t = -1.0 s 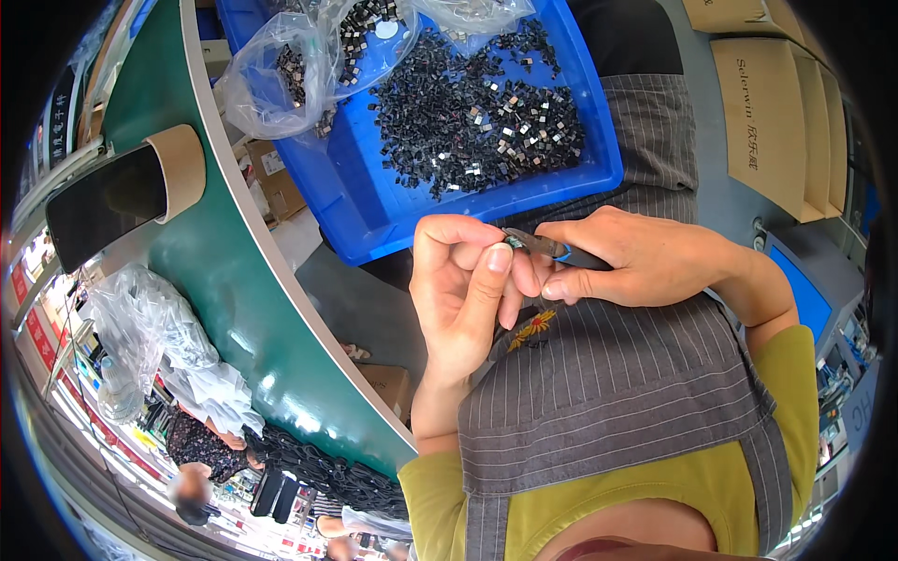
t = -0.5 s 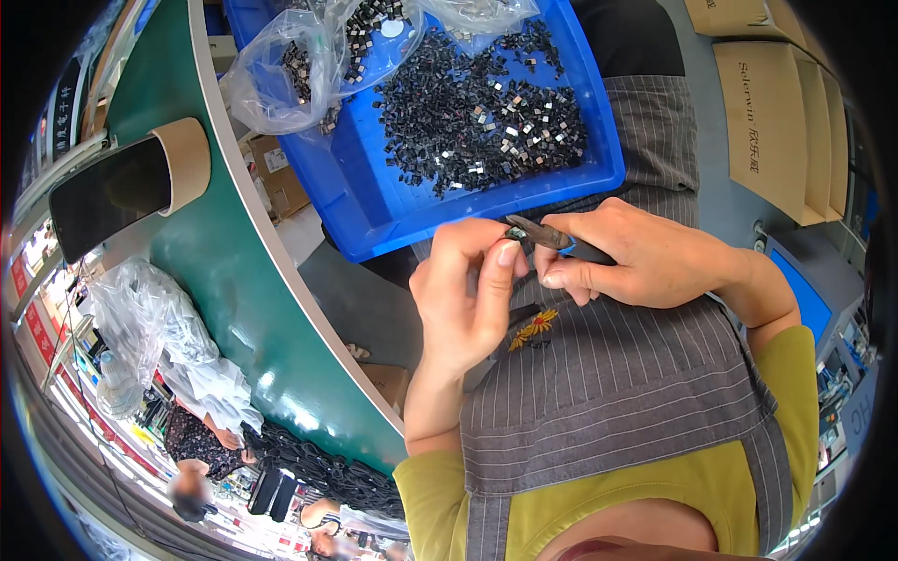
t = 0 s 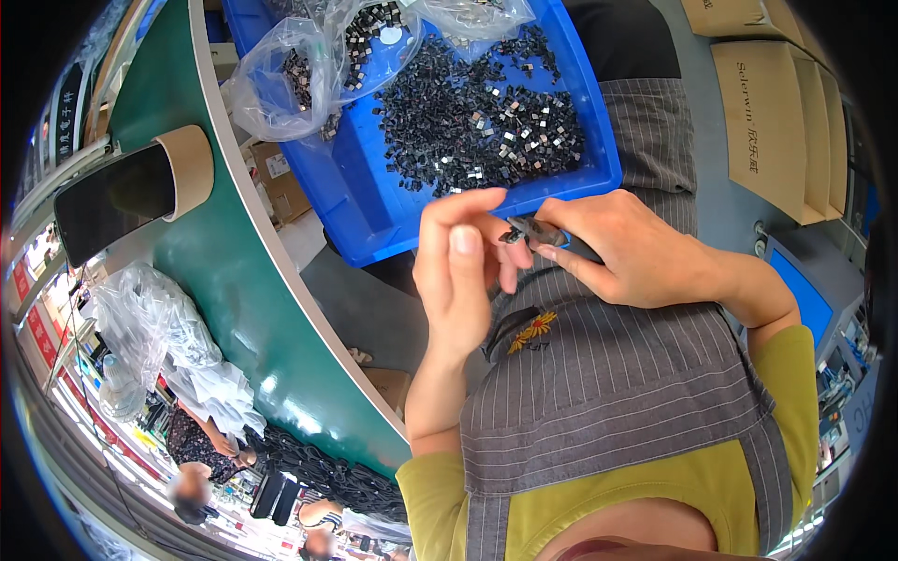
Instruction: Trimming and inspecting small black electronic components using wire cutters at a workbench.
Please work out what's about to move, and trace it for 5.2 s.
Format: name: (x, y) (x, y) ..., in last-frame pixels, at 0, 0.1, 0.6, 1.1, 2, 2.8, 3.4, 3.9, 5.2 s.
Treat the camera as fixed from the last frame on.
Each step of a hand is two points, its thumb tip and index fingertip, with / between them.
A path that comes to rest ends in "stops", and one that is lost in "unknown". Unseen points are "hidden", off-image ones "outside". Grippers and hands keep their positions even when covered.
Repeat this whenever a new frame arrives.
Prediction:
wire cutters with black and blue handles: (551, 236) (549, 237) (550, 208) (560, 227) (549, 216) (546, 213) (540, 210) (518, 192) (540, 214)
small black electronic component: (511, 236) (510, 237) (520, 243) (509, 227) (483, 216) (491, 222) (492, 217) hidden hidden
left hand: (472, 221)/(488, 186) (480, 210)/(508, 186) (503, 239)/(487, 204) (488, 225)/(484, 194) (473, 219)/(467, 184) (489, 234)/(469, 192) (489, 224)/(481, 186) (472, 188)/(479, 170) (483, 225)/(494, 201)
right hand: (547, 255)/(545, 229) (545, 253)/(540, 227) (545, 248)/(544, 247) (550, 251)/(546, 227) (572, 220)/(555, 192) (566, 204)/(550, 177) (565, 201)/(557, 185) (537, 204)/(535, 186) (578, 202)/(547, 178)

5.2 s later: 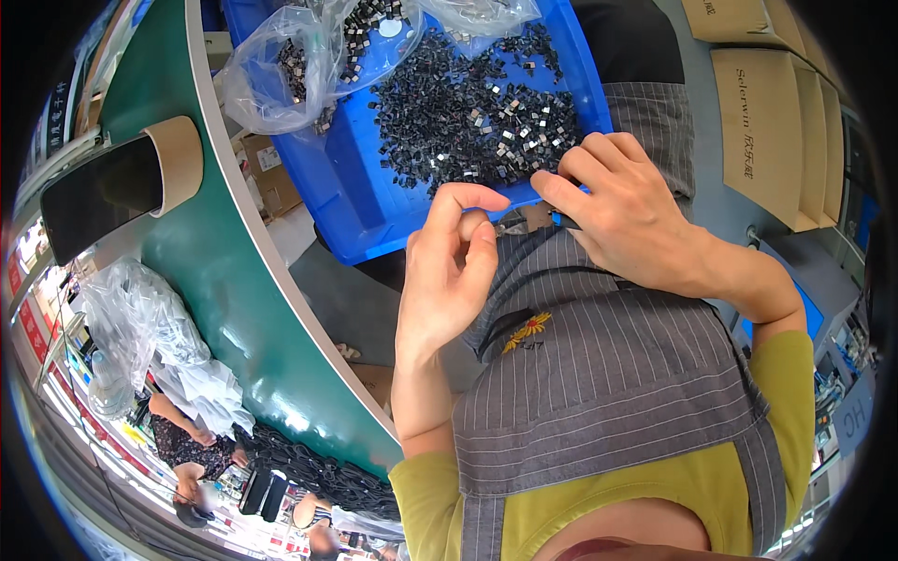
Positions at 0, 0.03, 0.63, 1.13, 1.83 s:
wire cutters with black and blue handles: (540, 216) (541, 215) (546, 206) (530, 163) (521, 153)
left hand: (482, 225)/(495, 202) (482, 225)/(494, 202) (491, 212)/(493, 196) (476, 38)/(470, 37) (384, 24)/(367, 25)
right hand: (579, 205)/(550, 180) (580, 204)/(550, 179) (570, 210)/(558, 191) (520, 181)/(511, 199) (522, 166)/(513, 144)

